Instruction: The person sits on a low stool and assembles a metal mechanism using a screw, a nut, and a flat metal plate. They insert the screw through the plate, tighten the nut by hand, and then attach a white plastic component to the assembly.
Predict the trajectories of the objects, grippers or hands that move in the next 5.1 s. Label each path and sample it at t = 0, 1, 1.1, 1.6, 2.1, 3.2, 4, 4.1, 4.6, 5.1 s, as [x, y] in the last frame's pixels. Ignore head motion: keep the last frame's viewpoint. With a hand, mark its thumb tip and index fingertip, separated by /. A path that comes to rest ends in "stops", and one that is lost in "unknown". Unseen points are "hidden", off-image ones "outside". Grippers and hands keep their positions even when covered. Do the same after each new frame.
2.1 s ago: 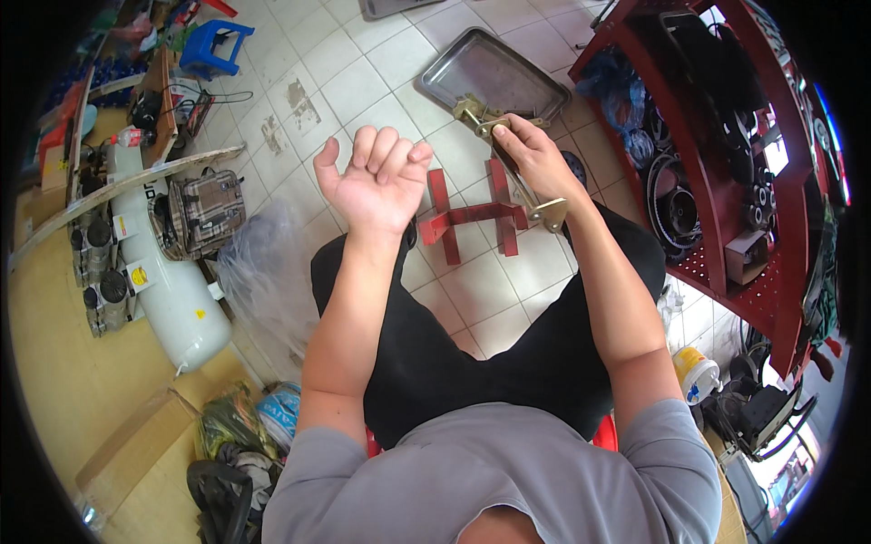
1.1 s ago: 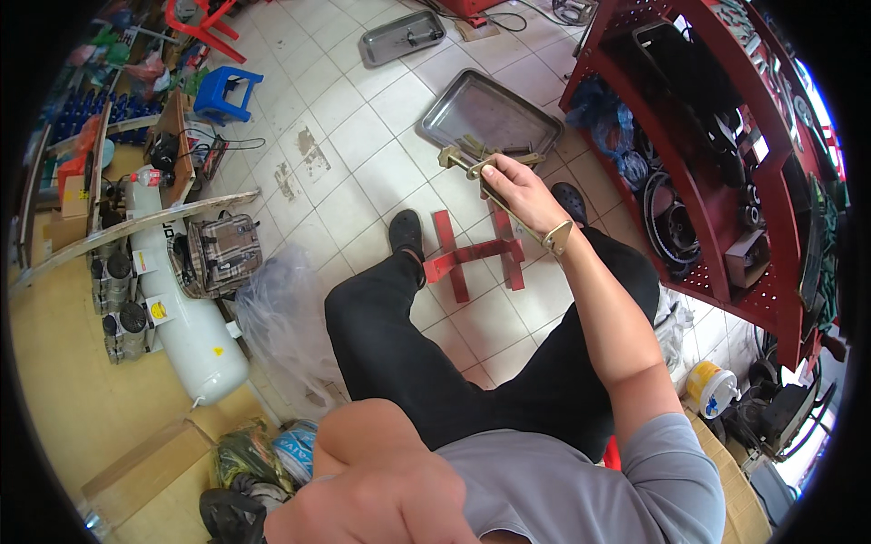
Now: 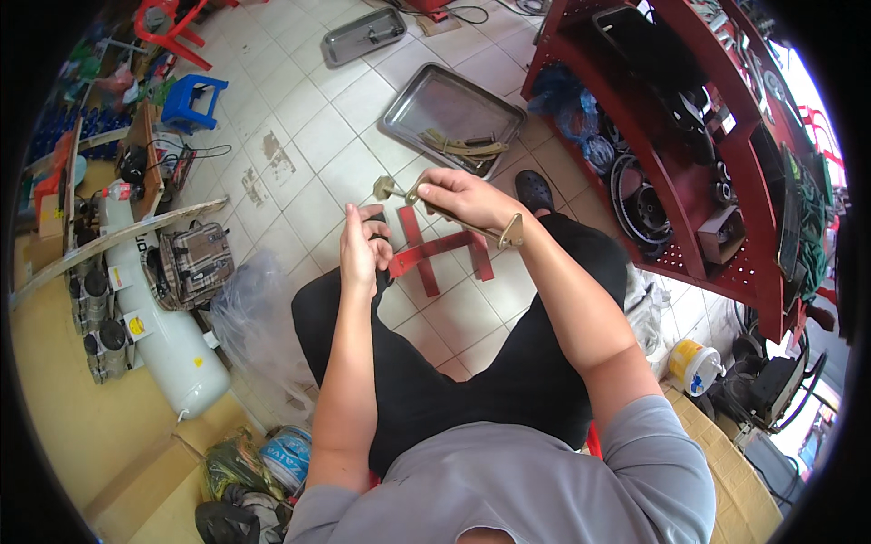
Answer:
brass-coloured metal bracket with adjusting screw: [456, 215] [409, 232] [407, 237] [412, 226] [416, 227] stops
left hand: [351, 200]/[382, 211] [384, 192]/[437, 200] [386, 194]/[428, 210] [411, 201]/[420, 225] [422, 206]/[426, 229] stops
right hand: [420, 186]/[423, 200] [420, 189]/[416, 177] [418, 199]/[413, 182] [437, 175]/[427, 154] [442, 166]/[437, 149] [442, 168]/[442, 148] stops

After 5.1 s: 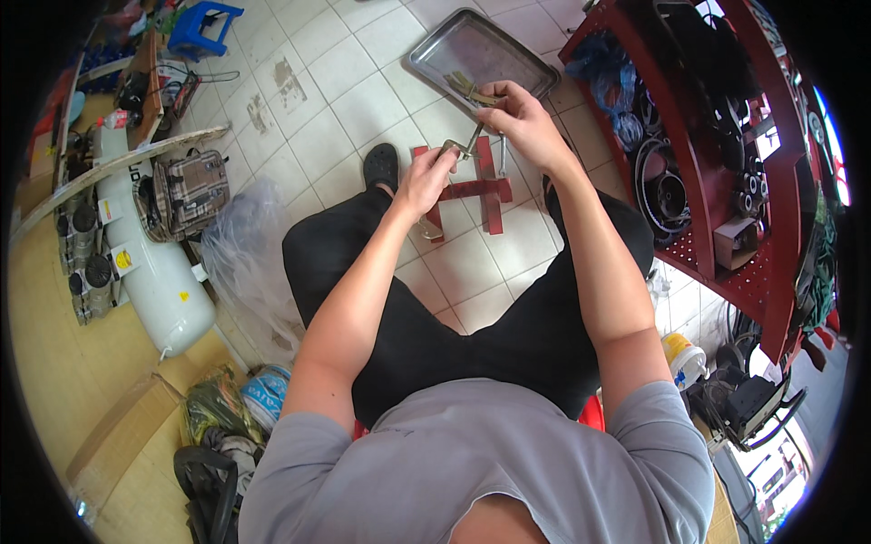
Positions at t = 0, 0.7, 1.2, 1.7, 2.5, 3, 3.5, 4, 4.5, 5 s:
right hand: [484, 111]/[481, 93] [476, 110]/[483, 95] [477, 114]/[483, 93] [481, 110]/[486, 94] [477, 109]/[484, 97] [485, 111]/[489, 101] [485, 112]/[482, 106] [481, 104]/[485, 127] [481, 104]/[483, 120] [478, 115]/[483, 96]

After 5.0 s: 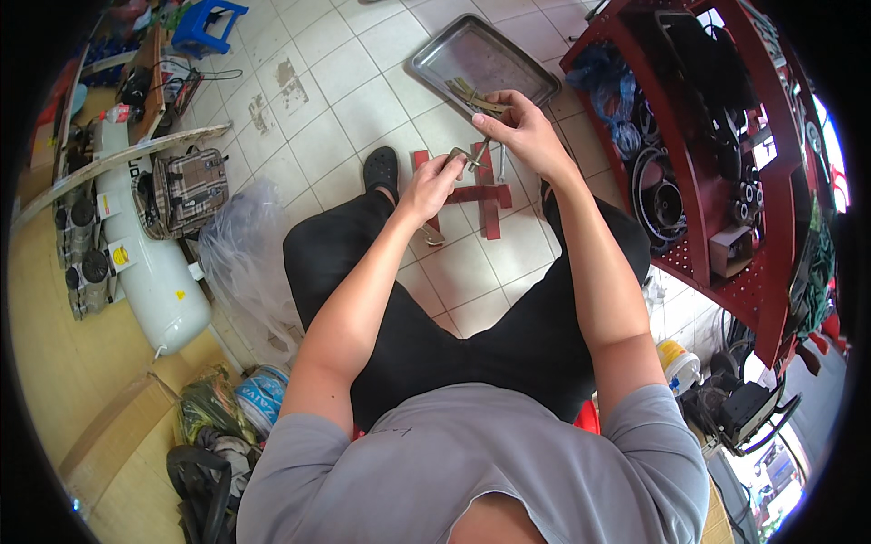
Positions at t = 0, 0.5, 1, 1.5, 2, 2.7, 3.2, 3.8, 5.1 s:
right hand: [481, 122]/[486, 103] [487, 117]/[485, 103] [489, 113]/[487, 97] [488, 121]/[484, 102] [485, 122]/[482, 105] [489, 123]/[482, 100] [490, 123]/[482, 100] [487, 122]/[484, 104] [487, 135]/[472, 125]

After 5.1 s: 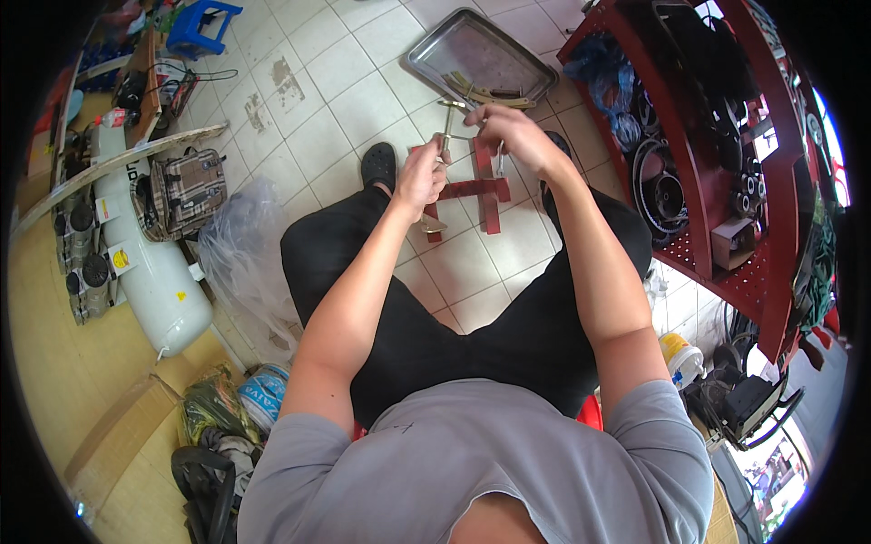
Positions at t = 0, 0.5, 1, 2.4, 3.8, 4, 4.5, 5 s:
brass-coloured metal bracket with adjusting screw: [440, 174] [454, 157] [455, 135] [459, 134] stops
left hand: [437, 137]/[446, 162] [449, 136]/[430, 134] [454, 134]/[446, 134] stops
right hand: [484, 128]/[468, 119] [479, 134]/[486, 135] [468, 139]/[484, 143] stops

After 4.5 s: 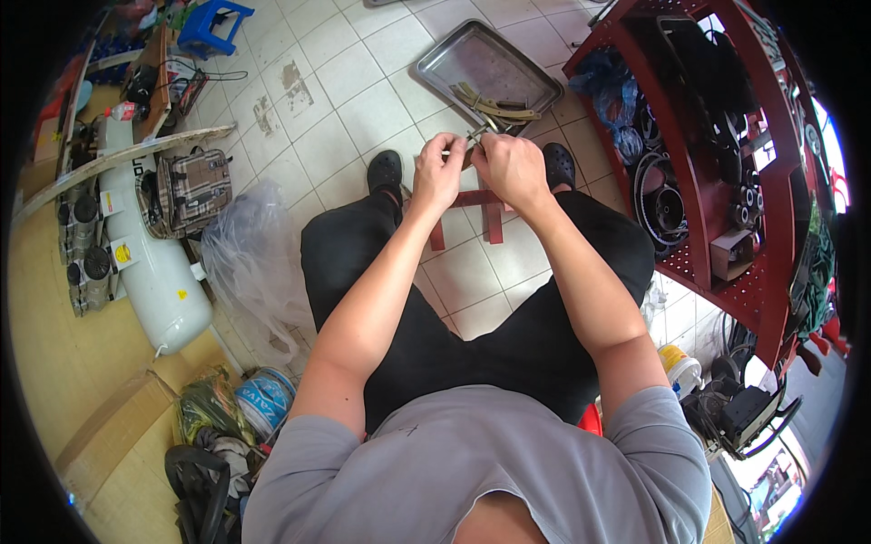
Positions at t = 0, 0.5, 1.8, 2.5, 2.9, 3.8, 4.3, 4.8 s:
brass-coloured metal bracket with adjusting screw: [470, 147] [472, 145] [458, 168] [459, 168] [466, 170] [482, 222] [467, 220] [460, 225]
left hand: [461, 141]/[457, 143] [464, 141]/[459, 142] [441, 133]/[443, 133] [435, 131]/[442, 135] [448, 129]/[450, 134] [475, 201]/[470, 194] [465, 186]/[452, 176] [461, 187]/[439, 160]
right hand: [477, 151]/[490, 155] [477, 152]/[491, 155] [459, 149]/[465, 158] [460, 148]/[464, 155] [467, 149]/[468, 152] [486, 224]/[481, 211] [481, 201]/[477, 201] [475, 202]/[474, 204]

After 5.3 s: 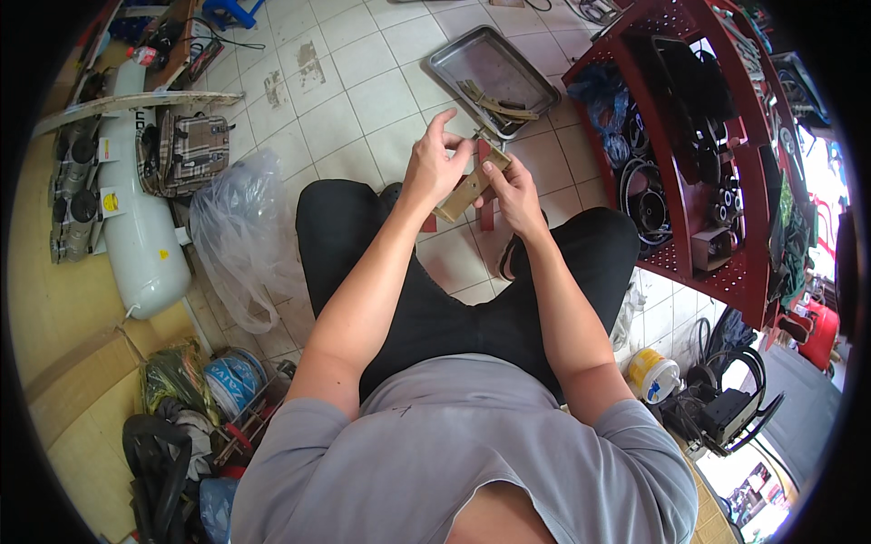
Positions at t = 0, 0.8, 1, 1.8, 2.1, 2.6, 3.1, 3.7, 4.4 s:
brass-coloured metal bracket with adjusting screw: [470, 182] [467, 183] [469, 184] [468, 183] [470, 183] [468, 185] [477, 165] [519, 142] [454, 200]
left hand: [474, 145]/[454, 116] [472, 145]/[450, 110] [474, 147]/[454, 115] [470, 143]/[446, 109] [473, 147]/[445, 107] [474, 148]/[460, 134] [469, 150]/[462, 134] [395, 105]/[411, 96] [422, 143]/[465, 164]
right hand: [485, 161]/[481, 164] [484, 162]/[480, 164] [484, 162]/[480, 165] [485, 162]/[481, 164] [484, 162]/[482, 165] [484, 162]/[481, 166] [490, 171]/[498, 170] [537, 143]/[524, 148] [461, 191]/[456, 217]

